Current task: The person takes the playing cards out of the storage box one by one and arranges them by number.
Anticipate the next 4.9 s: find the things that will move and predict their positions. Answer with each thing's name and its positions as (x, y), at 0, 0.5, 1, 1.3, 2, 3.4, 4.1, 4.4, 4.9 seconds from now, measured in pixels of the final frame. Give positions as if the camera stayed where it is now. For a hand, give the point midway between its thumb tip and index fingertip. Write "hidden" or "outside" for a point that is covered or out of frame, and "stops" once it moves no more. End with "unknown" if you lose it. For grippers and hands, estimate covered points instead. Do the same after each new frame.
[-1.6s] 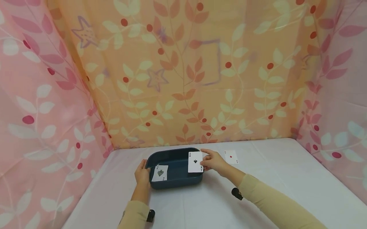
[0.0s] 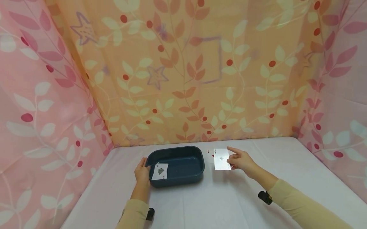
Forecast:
ace of clubs playing card: (222, 159) (229, 159) (233, 159) (236, 159) (242, 156) (248, 155) stops
right hand: (227, 155) (234, 155) (239, 156) (242, 156) (250, 153) (257, 154) (257, 153) (258, 153) (252, 151)

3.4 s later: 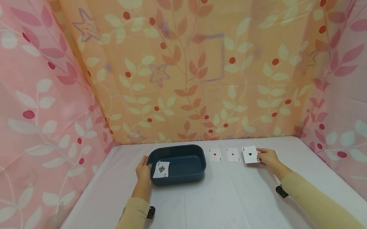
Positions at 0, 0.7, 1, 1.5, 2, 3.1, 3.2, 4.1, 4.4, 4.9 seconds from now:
right hand: (259, 154) (259, 152) (260, 153) (254, 150) (235, 148) (194, 154) (190, 156) (164, 169) (163, 173) (159, 167)

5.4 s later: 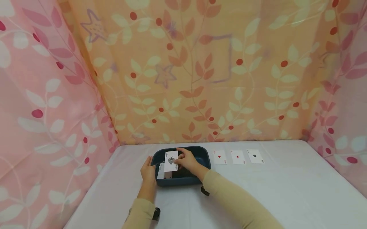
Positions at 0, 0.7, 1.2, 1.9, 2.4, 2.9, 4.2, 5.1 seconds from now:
ace of spades playing card: (171, 161) (189, 157) (200, 157) (216, 159) (229, 160) (238, 160) (261, 161) (272, 159)
right hand: (173, 156) (192, 152) (204, 152) (219, 154) (232, 156) (243, 156) (267, 158) (277, 158)

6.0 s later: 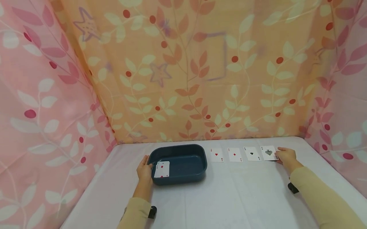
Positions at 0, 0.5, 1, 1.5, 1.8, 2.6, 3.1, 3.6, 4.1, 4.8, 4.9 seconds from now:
two of diamonds playing card: (162, 169) (162, 169) (162, 169) (162, 169) (162, 169) (162, 169) (162, 169) (161, 170) (162, 169) (183, 162) (185, 162)
right hand: (279, 152) (279, 149) (263, 149) (245, 149) (231, 149) (185, 156) (166, 167) (163, 172) (163, 167) (185, 157) (187, 157)

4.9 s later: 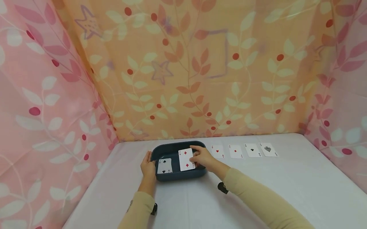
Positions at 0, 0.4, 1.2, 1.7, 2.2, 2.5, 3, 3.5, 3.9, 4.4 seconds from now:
two of diamonds playing card: (186, 159) (193, 158) (205, 160) (211, 160) (220, 162) (222, 165) (221, 168) stops
right hand: (189, 154) (197, 153) (209, 155) (215, 156) (224, 158) (226, 161) (226, 165) (228, 167) (229, 164) (214, 155)

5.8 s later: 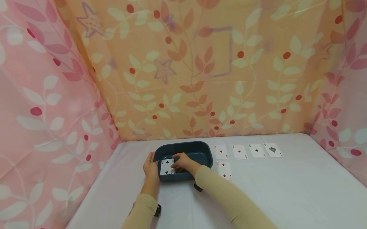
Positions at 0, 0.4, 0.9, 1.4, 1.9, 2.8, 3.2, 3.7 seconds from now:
two of clubs playing card: (167, 167) (166, 167) (166, 166) (164, 165) (175, 158) (197, 157) (203, 157) (212, 159)
right hand: (171, 163) (169, 167) (167, 167) (166, 163) (177, 153) (200, 152) (207, 152) (216, 153)

